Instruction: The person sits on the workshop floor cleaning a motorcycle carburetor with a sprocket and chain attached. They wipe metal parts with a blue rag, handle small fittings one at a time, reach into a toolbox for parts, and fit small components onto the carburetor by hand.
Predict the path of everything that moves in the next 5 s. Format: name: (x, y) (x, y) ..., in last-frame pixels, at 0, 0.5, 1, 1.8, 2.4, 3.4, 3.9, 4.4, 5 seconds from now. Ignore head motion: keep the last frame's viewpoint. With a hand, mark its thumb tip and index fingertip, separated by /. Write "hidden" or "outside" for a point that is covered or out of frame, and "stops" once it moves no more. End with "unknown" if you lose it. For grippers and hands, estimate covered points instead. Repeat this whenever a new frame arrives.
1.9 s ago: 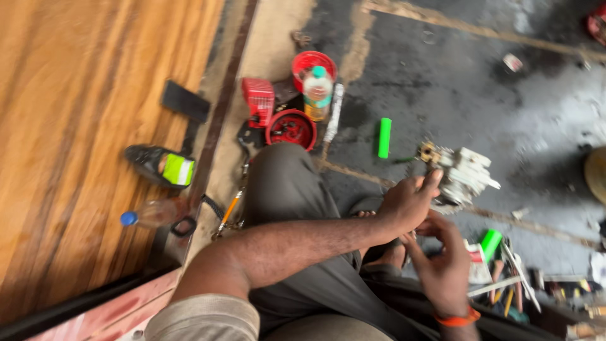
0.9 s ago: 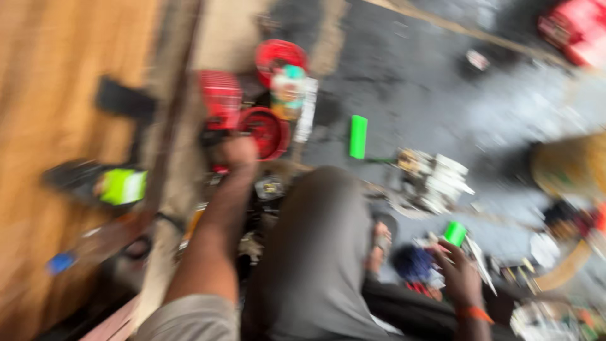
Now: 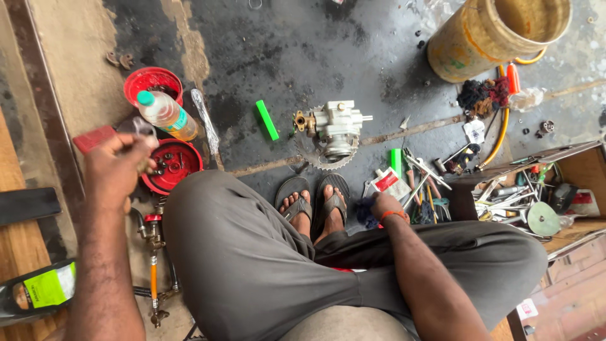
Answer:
dark blue rag: (367, 212) (405, 182) (375, 195) (377, 200) (377, 208) (389, 221) (389, 221) hidden hidden
small brass flanged fitting: (144, 165) (316, 180) hidden hidden (345, 186) (319, 171) (331, 198) (336, 192) (332, 186)
left hand: (151, 140)/(150, 142) (337, 192)/(328, 183) (364, 218)/(354, 210) (365, 199)/(356, 195) (375, 188)/(364, 184) (346, 161)/(338, 167) (327, 157)/(338, 175) (328, 165)/(334, 177) (341, 177)/(330, 170)
right hand: (364, 206)/(366, 191) (420, 198)/(416, 166) (372, 199)/(363, 182) (380, 194)/(370, 181) (371, 216)/(361, 199) (371, 188)/(378, 165) (349, 201)/(360, 176) (333, 210)/(343, 185) (337, 205)/(346, 186)

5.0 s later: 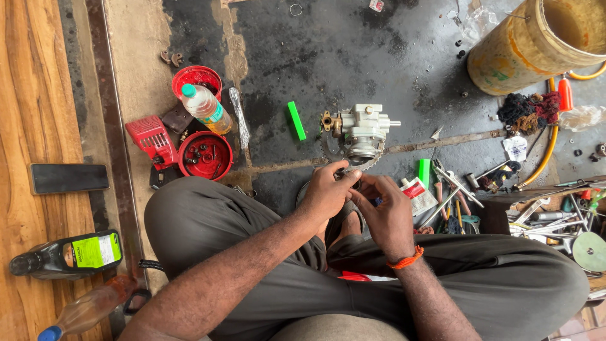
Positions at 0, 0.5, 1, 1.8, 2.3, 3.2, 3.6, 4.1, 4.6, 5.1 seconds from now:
red and white grease pouch: (418, 195) (418, 195) (418, 195) (418, 195) (418, 195) (418, 195) (418, 195) (418, 195) (418, 191) (423, 174)
small brass flanged fitting: (347, 178) (362, 175) (368, 176) (366, 180) (369, 181) (359, 174) (356, 173) (350, 176) (353, 162) (357, 172)
left hand: (357, 171)/(347, 165) (370, 167)/(373, 158) (376, 169)/(380, 163) (371, 167)/(378, 167) (372, 166)/(381, 166) (360, 159)/(363, 163) (358, 159)/(369, 161) (363, 170)/(364, 165) (369, 163)/(370, 161) (373, 177)/(374, 174)
right hand: (349, 195)/(360, 179) (373, 187)/(365, 163) (373, 189)/(366, 163) (371, 189)/(366, 162) (370, 190)/(368, 163) (362, 184)/(369, 162) (368, 184)/(363, 172) (365, 190)/(362, 178) (414, 195)/(447, 177) (430, 170)/(434, 172)

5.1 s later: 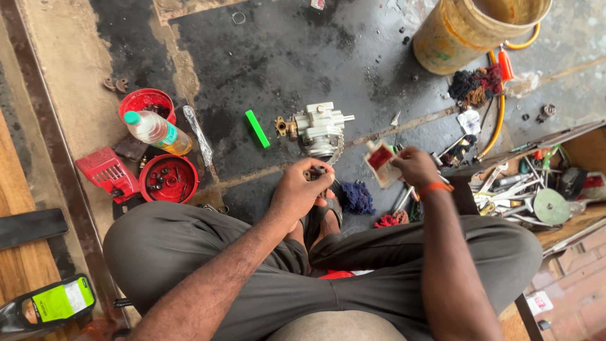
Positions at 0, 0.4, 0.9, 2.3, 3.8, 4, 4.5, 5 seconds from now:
red and white grease pouch: (383, 163) (342, 183) (339, 196) (340, 203) (361, 191) stops
small white pouch cap: (370, 145) (346, 151) (353, 175) (366, 182) hidden hidden hidden hidden
small brass flanged fitting: (315, 174) (314, 176) (322, 186) (323, 186) (336, 188) stops
left hand: (331, 176)/(332, 173) (330, 179)/(331, 176) (334, 194)/(332, 184) (339, 197)/(337, 193) (351, 193)/(348, 182) (350, 192)/(349, 183) (354, 191)/(351, 183) (355, 192)/(352, 184)
right hand: (389, 158)/(393, 159) (354, 193)/(347, 181) (373, 173)/(357, 187) (371, 192)/(369, 179) (353, 190)/(352, 185) (354, 189)/(354, 183) (356, 189)/(361, 175) (355, 188)/(359, 180)

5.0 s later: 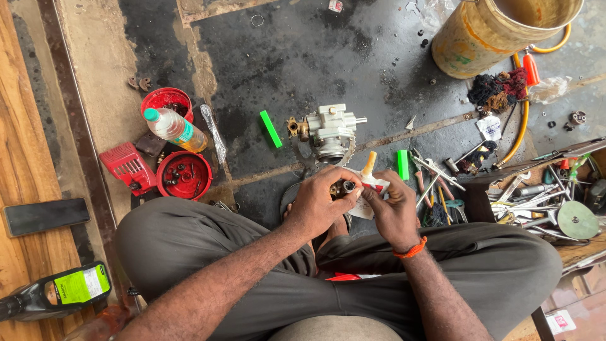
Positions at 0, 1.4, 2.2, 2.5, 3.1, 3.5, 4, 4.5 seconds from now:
red and white grease pouch: (369, 192) (356, 192) (349, 184) (353, 189) (348, 194) (347, 194) stops
small white pouch cap: hidden (387, 187) (392, 182) (381, 173) (359, 187) (356, 192) stops
left hand: (359, 194)/(356, 186) (342, 204)/(347, 190) (337, 196)/(339, 183) (341, 200)/(342, 186) (335, 201)/(336, 189) stops
right hand: (360, 190)/(364, 182) (398, 188)/(369, 178) (411, 166)/(392, 159) (392, 176)/(393, 150) (365, 195)/(369, 157) (361, 188)/(371, 153) (356, 196)/(367, 155) (352, 200)/(363, 155)

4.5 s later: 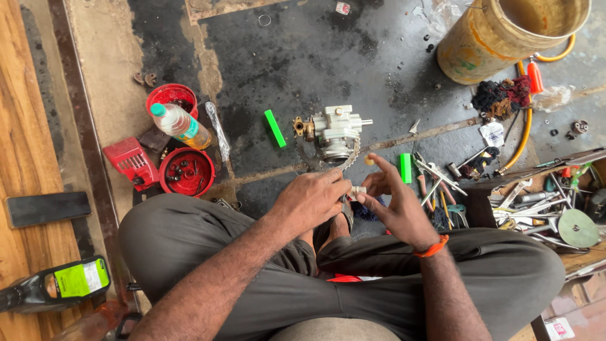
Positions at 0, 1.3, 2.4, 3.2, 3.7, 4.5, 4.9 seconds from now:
red and white grease pouch: (348, 194) hidden (411, 194) stops
small white pouch cap: (360, 192) hidden hidden hidden hidden (388, 194) (388, 194)
small brass flanged fitting: hidden (333, 180) (345, 185) (339, 175) (336, 173) (327, 182) (322, 175)
left hand: (339, 202)/(339, 192) (347, 184)/(346, 177) (347, 169)/(359, 173) (341, 167)/(347, 156) (338, 166)/(342, 156) (337, 176)/(338, 165) (335, 180)/(334, 160)
right hand: (358, 201)/(370, 156) (418, 186)/(440, 171) (350, 206)/(378, 153) (376, 204)/(350, 177) (373, 200)/(354, 173) (346, 224)/(332, 188) (342, 225)/(323, 187)

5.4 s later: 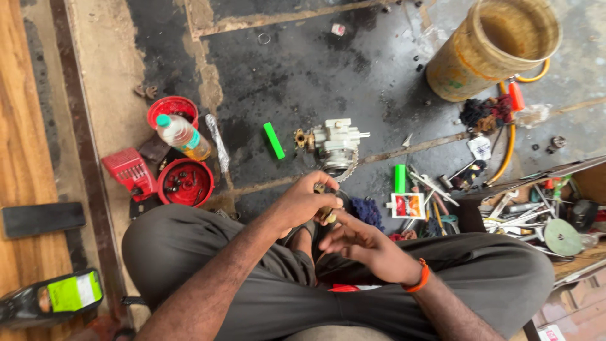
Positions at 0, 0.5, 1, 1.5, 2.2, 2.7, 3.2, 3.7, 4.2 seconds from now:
small brass flanged fitting: (325, 203) (330, 195) (332, 188) (330, 190) (331, 214) (329, 197) (333, 196) (324, 189) (332, 186)
left hand: (339, 201)/(337, 189) (335, 184)/(337, 179) (333, 178)/(335, 175) (336, 181)/(336, 175) (345, 207)/(338, 199) (341, 195)/(339, 182) (338, 184)/(337, 177) (340, 186)/(330, 170) (347, 192)/(337, 171)
right hand: (346, 253)/(327, 211) (381, 233)/(350, 200) (352, 233)/(346, 181) (342, 236)/(337, 193) (365, 255)/(343, 217) (390, 249)/(355, 213) (354, 242)/(351, 202) (351, 247)/(334, 210) (383, 240)/(346, 200)

